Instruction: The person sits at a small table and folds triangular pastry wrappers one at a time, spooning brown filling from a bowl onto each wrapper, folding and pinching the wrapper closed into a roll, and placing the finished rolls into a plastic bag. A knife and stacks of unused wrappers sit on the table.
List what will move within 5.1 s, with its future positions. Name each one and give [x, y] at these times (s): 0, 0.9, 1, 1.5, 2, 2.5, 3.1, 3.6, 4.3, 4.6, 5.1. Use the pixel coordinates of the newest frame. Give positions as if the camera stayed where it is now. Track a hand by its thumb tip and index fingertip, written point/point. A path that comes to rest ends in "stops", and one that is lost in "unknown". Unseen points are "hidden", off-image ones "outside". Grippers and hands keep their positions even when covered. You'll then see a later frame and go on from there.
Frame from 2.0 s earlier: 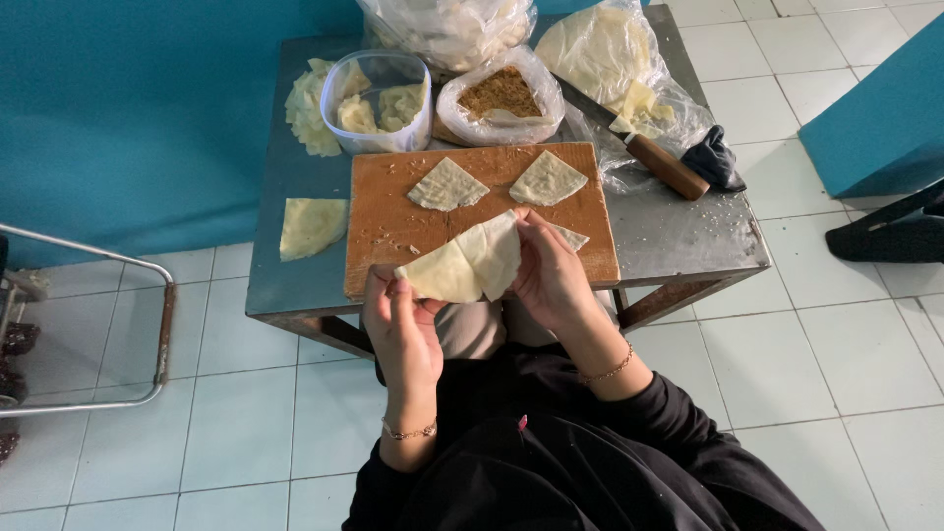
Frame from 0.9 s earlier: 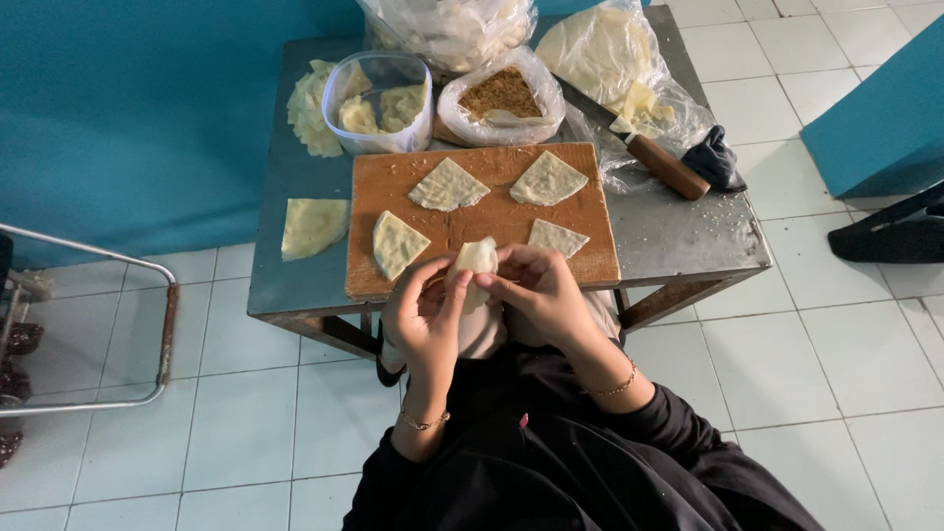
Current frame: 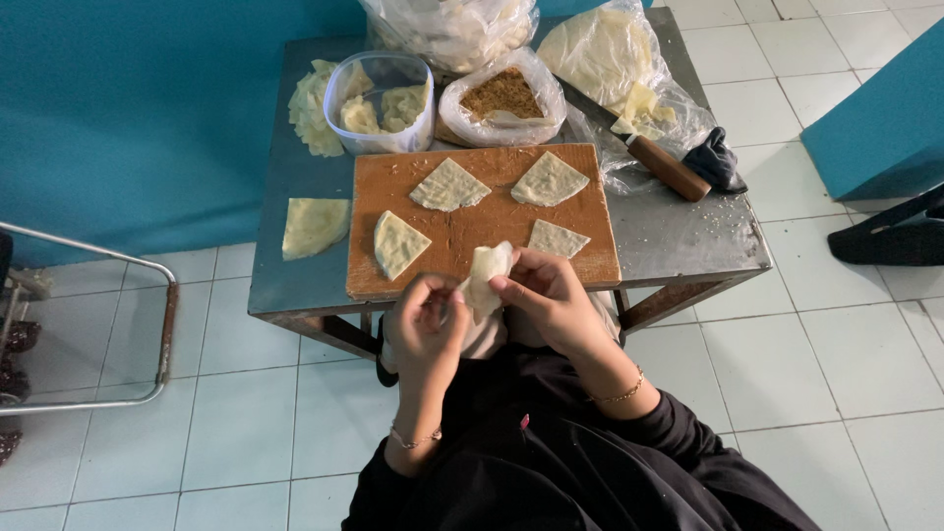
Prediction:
pale triangular pastry wrapper: [491, 270] [469, 223] [469, 234] [479, 238] stops
pale triangular pastry wrapper: [478, 294] [392, 268] [394, 268] [445, 278] [445, 296] [449, 272] [460, 271] [452, 297] [430, 298] [436, 304] [448, 297]
left hand: [465, 293]/[461, 286] [367, 272]/[370, 273] [370, 270]/[373, 271] [430, 276]/[428, 278] [437, 284]/[428, 265] [469, 295]/[458, 279] [454, 283]/[443, 289] [440, 286]/[438, 285] [440, 289]/[427, 279] [433, 292]/[424, 283] [428, 290]/[423, 283]
right hand: [498, 282]/[490, 276] [481, 236]/[481, 227] [466, 258]/[460, 240] [462, 265]/[459, 256] [463, 287]/[459, 268] [471, 285]/[464, 278] [471, 286]/[477, 282] [480, 307]/[479, 302] [446, 319]/[451, 291] [450, 322]/[453, 297] [459, 310]/[464, 297]

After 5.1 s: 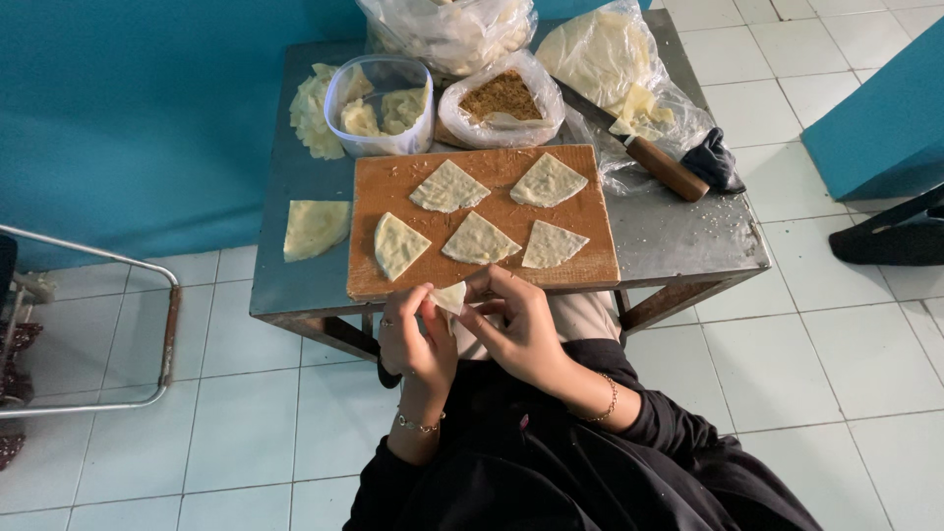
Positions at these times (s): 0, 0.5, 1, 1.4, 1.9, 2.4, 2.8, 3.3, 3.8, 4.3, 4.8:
pale triangular pastry wrapper: [448, 298] [452, 298] [469, 298] [479, 280] [464, 285] [475, 305] [499, 332] [516, 349] [528, 361] [519, 359] [515, 355]
left hand: [429, 291]/[423, 284] [429, 288]/[431, 277] [458, 291]/[454, 278] [484, 303]/[472, 273] [464, 291]/[453, 287] [487, 311]/[476, 285] [492, 338]/[494, 339] [506, 357]/[504, 356] [523, 366]/[520, 358] [523, 367]/[535, 376] [518, 368]/[526, 368]
right hand: [460, 311]/[464, 298] [474, 306]/[477, 299] [472, 308]/[465, 271] [491, 274]/[488, 269] [483, 296]/[483, 285] [498, 305]/[499, 297] [500, 338]/[514, 332] [517, 336]/[526, 347] [533, 359]/[528, 353] [528, 349]/[530, 346] [526, 352]/[525, 343]

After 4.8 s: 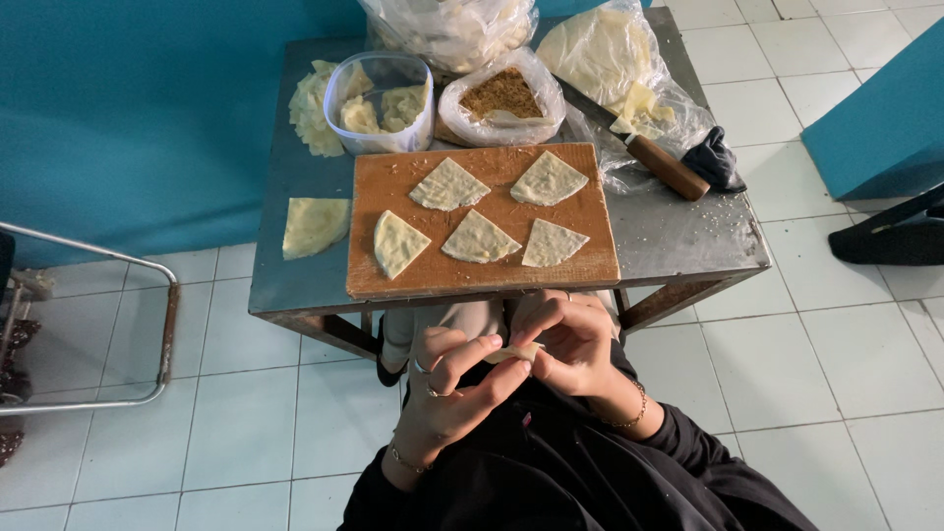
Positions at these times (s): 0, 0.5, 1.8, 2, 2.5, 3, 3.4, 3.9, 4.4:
pale triangular pastry wrapper: [515, 354] [515, 351] [512, 355] [515, 369] [512, 380] [513, 382] [513, 384] [509, 374] [508, 341]
left hand: [517, 367]/[526, 367] [513, 370]/[526, 370] [506, 355]/[503, 343] [514, 367]/[510, 354] [505, 382]/[502, 377] [504, 391]/[497, 383] [530, 395]/[524, 378] [500, 377]/[490, 372] [498, 352]/[499, 321]
right hand: [526, 350]/[524, 342] [523, 356]/[522, 343] [515, 361]/[522, 353] [518, 369]/[530, 357] [517, 385]/[523, 371] [516, 378]/[532, 373] [522, 382]/[536, 380] [517, 356]/[530, 351] [505, 322]/[511, 314]

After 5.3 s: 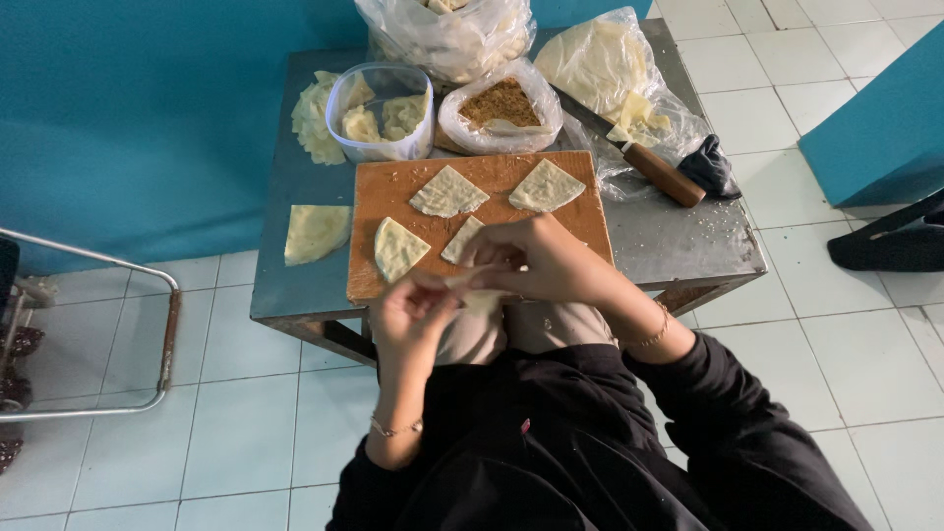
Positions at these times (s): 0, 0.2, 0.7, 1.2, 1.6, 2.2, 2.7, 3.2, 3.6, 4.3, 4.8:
pale triangular pastry wrapper: [398, 248] [398, 248] [398, 248] [399, 247] [314, 231] [312, 238] stops
pale triangular pastry wrapper: [475, 286] [439, 267] [427, 239] [465, 239] [455, 237] [406, 234] [398, 241] [398, 237] [400, 239] [399, 245] [405, 246]
left hand: [459, 291]/[449, 287] [429, 265]/[409, 274] [404, 246]/[392, 238] [399, 235]/[386, 233] [324, 228]/[291, 214] [410, 240]/[405, 224] [394, 244]/[369, 219] [420, 270]/[418, 248] [417, 254]/[416, 252] [421, 256]/[419, 248] [420, 278]/[418, 249]
right hand: [475, 288]/[470, 266] [447, 264]/[446, 253] [423, 228]/[425, 222] [431, 201]/[435, 199] [446, 250]/[455, 227] [417, 206]/[417, 193] [416, 218]/[417, 210] [408, 121]/[401, 107] [372, 115]/[364, 109] [383, 105]/[389, 87] [429, 219]/[414, 201]

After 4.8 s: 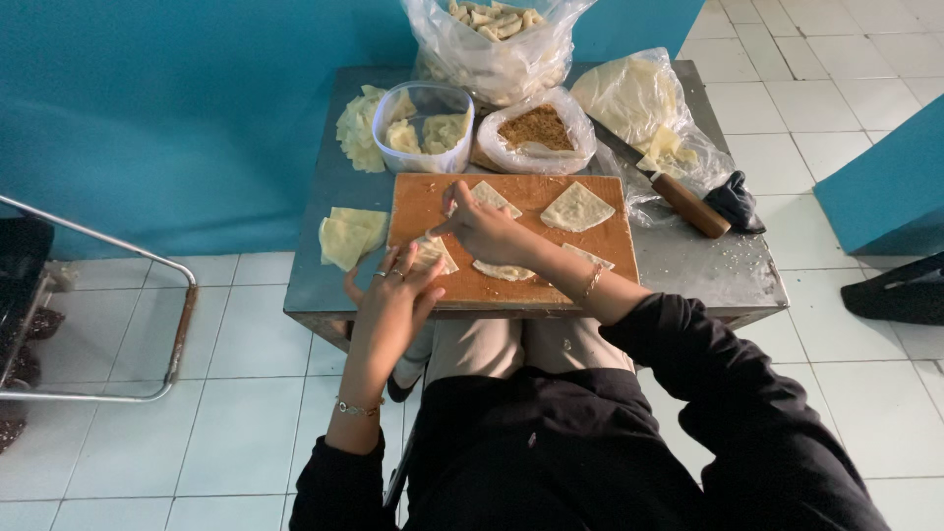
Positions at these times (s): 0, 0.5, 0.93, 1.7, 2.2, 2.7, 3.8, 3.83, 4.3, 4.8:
left hand: [440, 289]/[440, 260] [442, 287]/[442, 258] [442, 287]/[437, 266] [485, 251]/[475, 215] [485, 234]/[477, 217] [479, 236]/[477, 221] [508, 290]/[508, 267] [509, 291]/[509, 266] [508, 293]/[511, 265] [515, 297]/[511, 264]
right hand: [453, 233]/[440, 214] [459, 238]/[438, 218] [459, 261]/[442, 249] [513, 187]/[505, 164] [511, 196]/[492, 174] [499, 213]/[482, 193] [533, 265]/[505, 235] [533, 260]/[507, 234] [527, 266]/[505, 250] [582, 234]/[560, 206]

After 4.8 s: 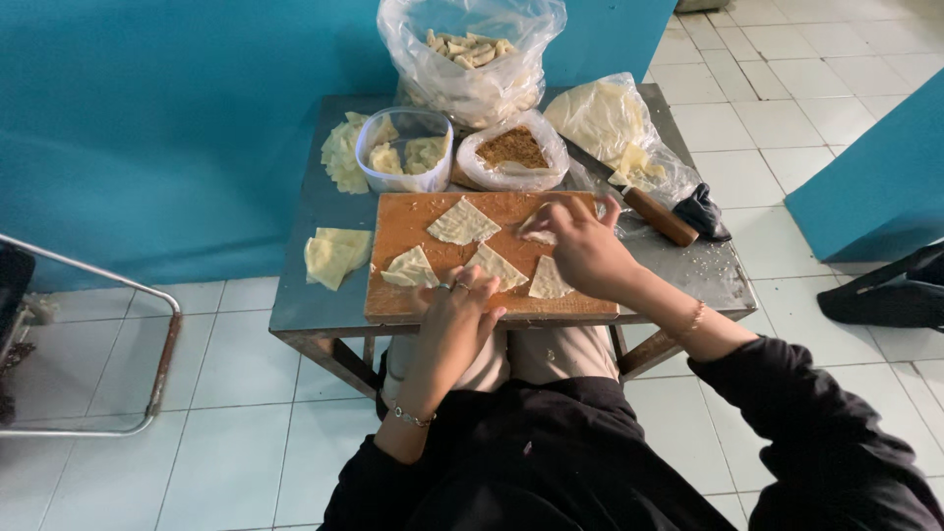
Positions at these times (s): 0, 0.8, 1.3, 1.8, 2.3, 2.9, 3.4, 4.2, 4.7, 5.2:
left hand: [500, 311]/[495, 279] [555, 329]/[548, 288] [556, 331]/[547, 289] [556, 326]/[550, 290] [539, 263]/[532, 238] [484, 292]/[481, 280] [489, 295]/[485, 284] [549, 322]/[548, 300] [548, 324]/[546, 301] [517, 292]/[516, 276]
right hand: [563, 249]/[540, 222] [575, 289]/[559, 271] [558, 317]/[543, 273] [598, 215]/[589, 179] [578, 228]/[558, 203] [514, 255]/[482, 237] [495, 249]/[484, 240] [579, 286]/[548, 266] [585, 287]/[562, 265] [565, 251]/[536, 233]

